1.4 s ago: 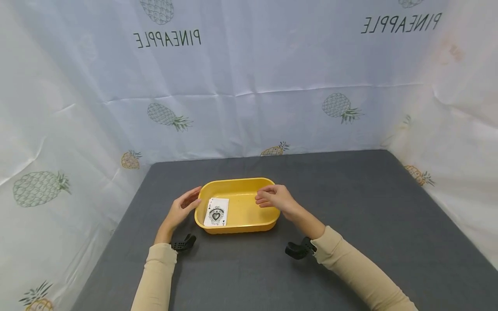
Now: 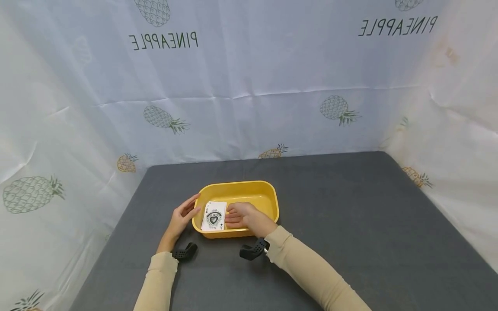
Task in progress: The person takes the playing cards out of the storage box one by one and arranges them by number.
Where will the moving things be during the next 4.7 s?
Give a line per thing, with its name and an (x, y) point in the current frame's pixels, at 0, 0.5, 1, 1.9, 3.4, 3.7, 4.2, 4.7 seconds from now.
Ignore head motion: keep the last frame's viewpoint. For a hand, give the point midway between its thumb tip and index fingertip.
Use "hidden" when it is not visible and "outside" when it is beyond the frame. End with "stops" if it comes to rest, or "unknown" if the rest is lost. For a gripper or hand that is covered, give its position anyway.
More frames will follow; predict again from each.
ace of spades card: (214, 217) (214, 216) (214, 215) (213, 214) (247, 185) (260, 179) (281, 172) (285, 176)
right hand: (226, 213) (219, 216) (219, 218) (220, 213) (257, 183) (270, 177) (291, 171) (295, 175)

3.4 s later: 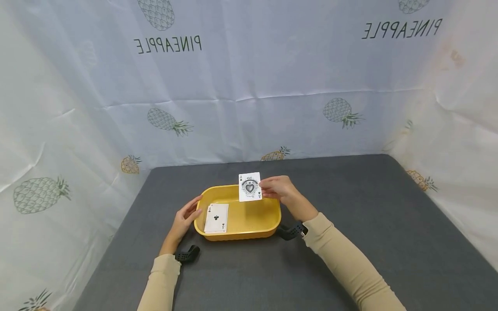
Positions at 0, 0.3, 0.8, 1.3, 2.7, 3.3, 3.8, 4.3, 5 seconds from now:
ace of spades card: (250, 187) (262, 181) (283, 174) (287, 178) stops
right hand: (260, 185) (272, 179) (294, 173) (298, 177) (294, 177) (270, 186) (252, 200) (234, 212) (230, 216)

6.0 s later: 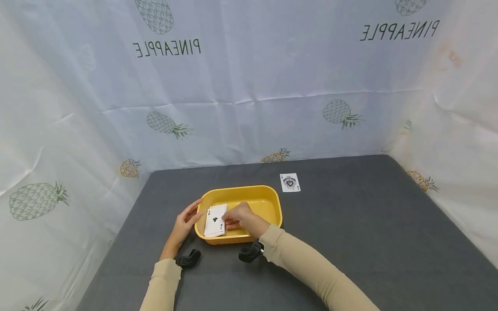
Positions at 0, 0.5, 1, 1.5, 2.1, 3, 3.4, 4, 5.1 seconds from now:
ace of clubs card: (215, 220) (215, 219) (216, 218) (217, 218) (222, 213) (250, 195) (268, 185) (292, 176) (314, 178)
right hand: (222, 220) (220, 220) (222, 220) (224, 219) (232, 216) (260, 196) (278, 184) (303, 177) (325, 179)

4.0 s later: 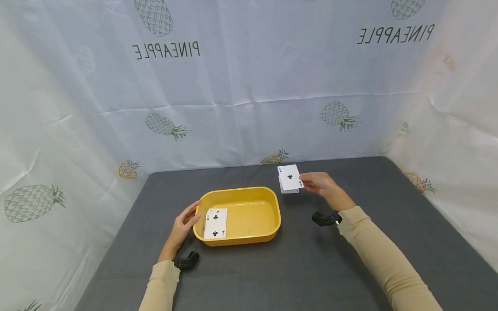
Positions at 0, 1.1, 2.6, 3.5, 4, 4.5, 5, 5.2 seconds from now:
ace of clubs card: (290, 177) (312, 180) stops
right hand: (302, 178) (324, 180) (311, 185) (275, 195) (258, 205) (240, 218) (229, 226) (227, 226)

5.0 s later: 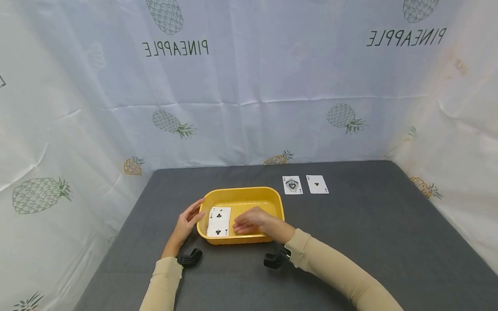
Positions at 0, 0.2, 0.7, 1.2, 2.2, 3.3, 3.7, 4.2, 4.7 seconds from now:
two of clubs card: (219, 222) (219, 222) (219, 222) (218, 221) (220, 214) (225, 211) (237, 204) (259, 196) (284, 189)
right hand: (233, 225) (231, 225) (228, 226) (223, 226) (224, 222) (232, 216) (245, 209) (269, 202) (293, 195)

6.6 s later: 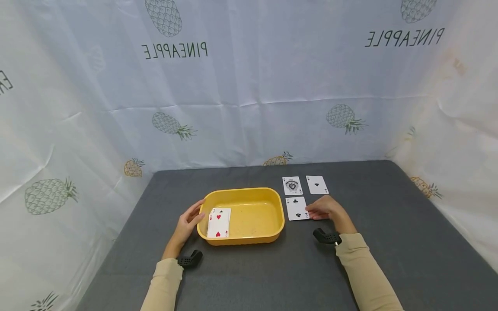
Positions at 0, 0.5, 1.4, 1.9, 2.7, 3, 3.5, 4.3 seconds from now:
right hand: (307, 213) (309, 213) (282, 205) (252, 213) (236, 219) (232, 219) (227, 222) (223, 222)

